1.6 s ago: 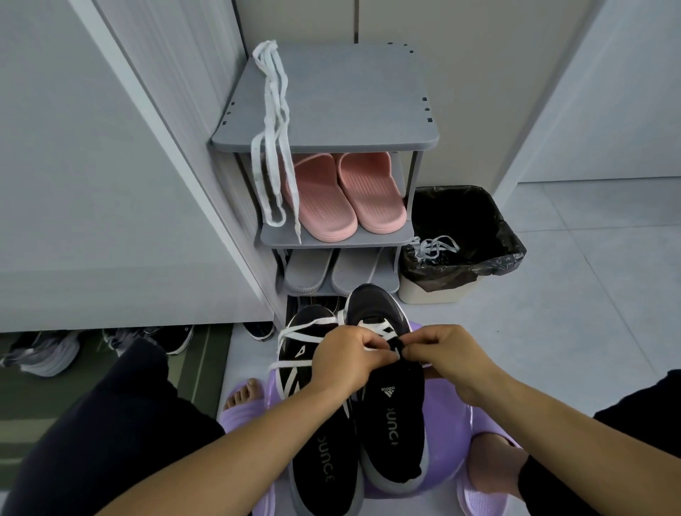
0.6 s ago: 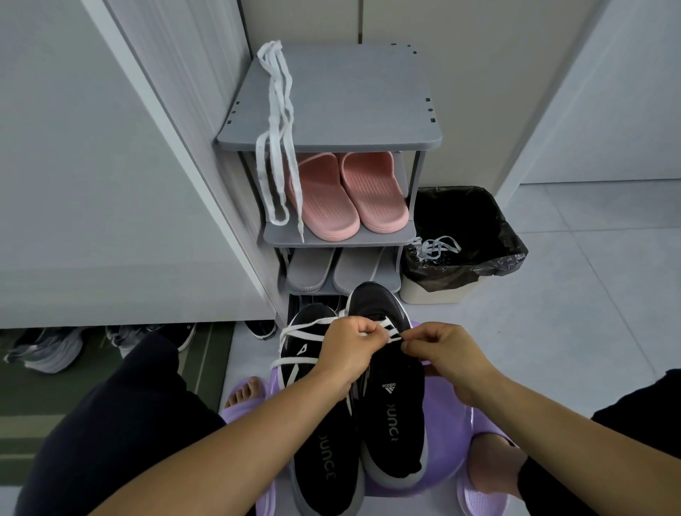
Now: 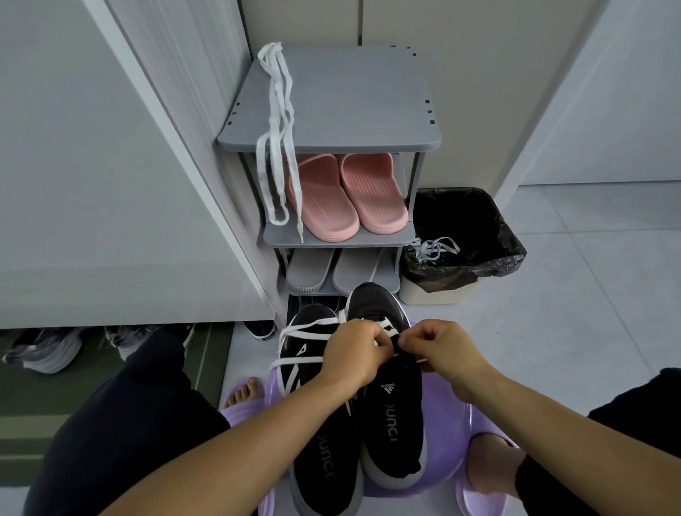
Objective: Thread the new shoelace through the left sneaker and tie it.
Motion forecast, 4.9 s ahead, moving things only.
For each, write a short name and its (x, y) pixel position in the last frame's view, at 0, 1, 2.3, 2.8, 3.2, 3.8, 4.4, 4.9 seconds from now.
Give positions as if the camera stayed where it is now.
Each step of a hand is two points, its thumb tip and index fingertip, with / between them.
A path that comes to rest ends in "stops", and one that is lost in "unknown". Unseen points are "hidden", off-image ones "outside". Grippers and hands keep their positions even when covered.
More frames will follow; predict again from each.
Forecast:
left hand: (394, 341)/(396, 343) (383, 339)/(381, 340) (391, 333)/(390, 336) (389, 331)/(389, 336) (392, 332)/(394, 334) (386, 353)/(373, 294) (369, 346)/(360, 295) (366, 345)/(350, 297)
right hand: (399, 344)/(396, 342) (394, 348)/(399, 349) (401, 345)/(403, 348) (403, 342)/(402, 347) (406, 336)/(402, 341) (454, 309)/(455, 328) (451, 309)/(452, 322) (460, 311)/(466, 320)

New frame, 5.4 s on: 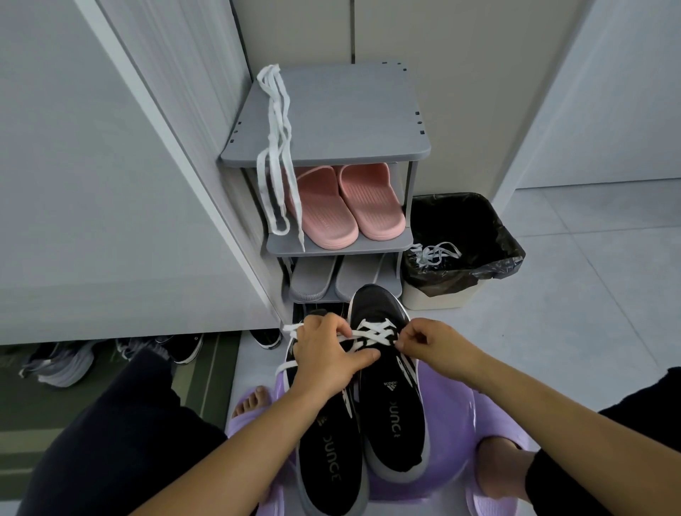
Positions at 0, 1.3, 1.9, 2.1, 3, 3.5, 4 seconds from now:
left hand: (377, 349)/(351, 328) (360, 342)/(357, 346) (359, 338)/(357, 342) (356, 337)/(351, 342) (365, 336)/(360, 340) (360, 338)/(355, 341) (376, 299)/(388, 308)
right hand: (392, 340)/(397, 345) (404, 346)/(418, 352) (402, 344)/(422, 351) (462, 332)/(478, 333) (404, 331)/(417, 348) (422, 335)/(440, 339) (379, 288)/(373, 291)

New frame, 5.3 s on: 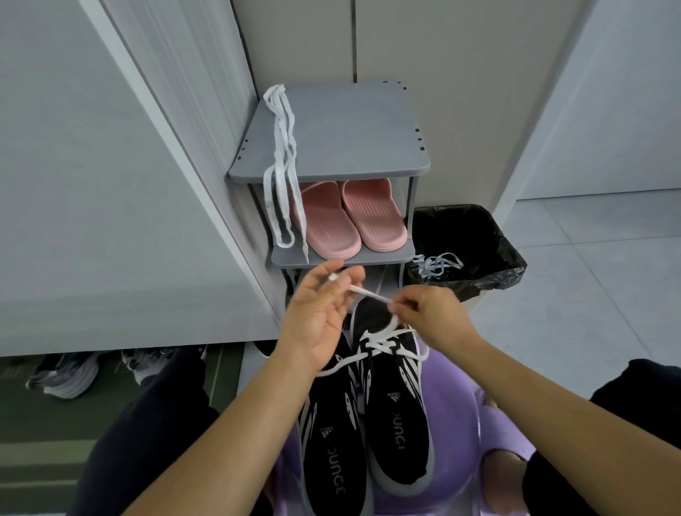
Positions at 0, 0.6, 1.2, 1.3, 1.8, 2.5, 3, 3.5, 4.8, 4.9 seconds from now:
left hand: (351, 279)/(347, 263) (382, 283)/(382, 264) (367, 284)/(369, 264) (340, 271)/(340, 254) (376, 328)/(382, 315) (368, 325)/(370, 334) (390, 372)/(362, 360) (364, 371)/(365, 360) (356, 363)/(350, 362) (328, 346)/(323, 345)
right hand: (389, 302)/(389, 307) (365, 320)/(374, 321) (390, 315)/(401, 328) (410, 318)/(422, 331) (400, 302)/(373, 299) (403, 308)/(391, 296) (388, 357)/(383, 360) (375, 362)/(376, 365) (395, 349)/(392, 342) (404, 360)/(400, 351)

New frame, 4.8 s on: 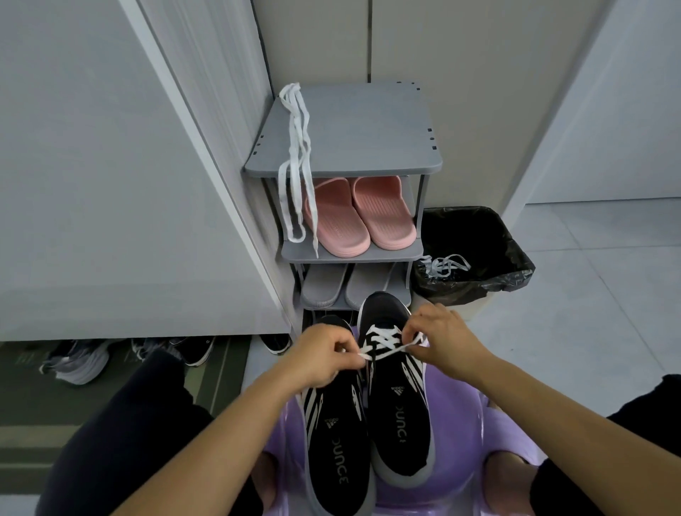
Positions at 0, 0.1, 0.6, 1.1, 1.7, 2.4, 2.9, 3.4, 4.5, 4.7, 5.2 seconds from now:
left hand: (363, 357)/(357, 356) (336, 339)/(331, 338) (361, 359)/(365, 336) (259, 321)/(248, 321) (358, 359)/(353, 361) (373, 356)/(367, 358) (350, 367)/(346, 377) (364, 355)/(357, 339) (330, 273)/(332, 268) (264, 255)/(259, 246) (379, 303)/(384, 315)
right hand: (402, 345)/(398, 338) (410, 357)/(406, 348) (411, 332)/(418, 328) (441, 319)/(431, 314) (427, 308)/(422, 307) (399, 346)/(407, 339) (391, 355)/(401, 345) (396, 329)/(379, 327) (426, 249)/(438, 262) (446, 248)/(458, 264) (387, 273)/(381, 289)

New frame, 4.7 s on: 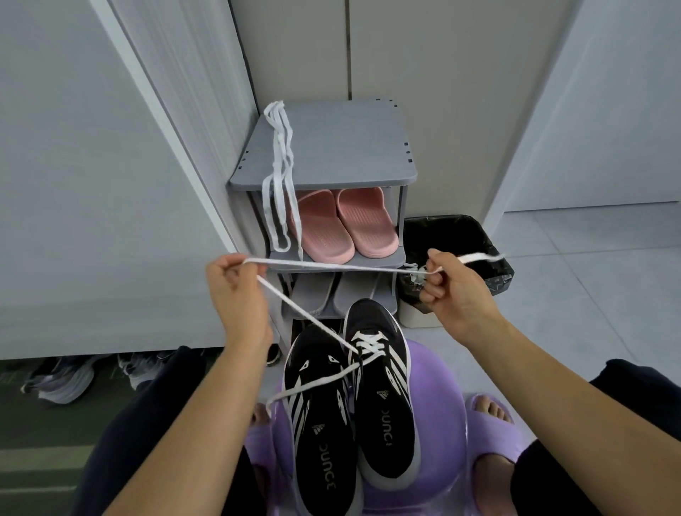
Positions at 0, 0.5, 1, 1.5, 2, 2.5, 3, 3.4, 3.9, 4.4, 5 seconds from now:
white shoelace: (364, 343) (367, 343) (367, 344) (368, 348) (374, 344) (375, 345) (376, 345) (376, 343) (374, 343) (380, 348) (380, 350)
left hand: (250, 265)/(244, 256) (362, 309)/(366, 319) (360, 314)/(363, 299) (363, 331)/(361, 331) (378, 354)/(375, 355) (382, 354)/(380, 356) (383, 356)/(384, 358) (382, 357)/(383, 360) (383, 355)/(386, 359) (385, 363)/(381, 348) (384, 361)/(385, 344)
right hand: (425, 254)/(435, 269) (368, 279)/(363, 295) (366, 316)/(360, 312) (368, 332)/(381, 335) (397, 364)/(393, 364) (397, 366)/(393, 363) (398, 365)/(394, 364) (397, 364)/(393, 368) (392, 355)/(391, 364) (402, 357)/(400, 366) (407, 350)/(403, 358)

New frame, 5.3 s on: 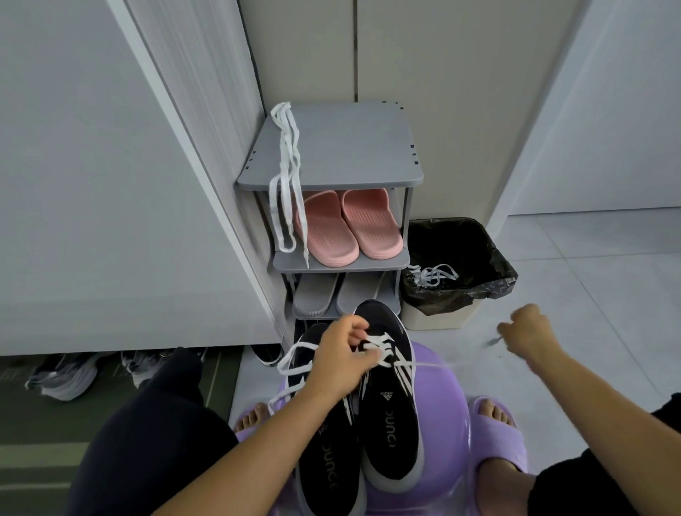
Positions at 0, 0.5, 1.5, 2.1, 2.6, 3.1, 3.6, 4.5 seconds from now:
white shoelace: (383, 350) (375, 350) (377, 350) (379, 351) (376, 345) (369, 334) (374, 336) (374, 337)
left hand: (379, 348)/(371, 325) (387, 380)/(360, 319) (378, 363)/(365, 329) (380, 349)/(376, 329) (361, 291)/(362, 297) (264, 264)/(264, 269) (268, 268)/(267, 271) (314, 275)/(314, 276)
right hand: (507, 327)/(509, 325) (448, 343)/(436, 339) (398, 373)/(399, 365) (408, 335)/(414, 341) (386, 310)/(390, 312) (397, 307)/(402, 313) (424, 268)/(436, 290) (450, 285)/(460, 299)

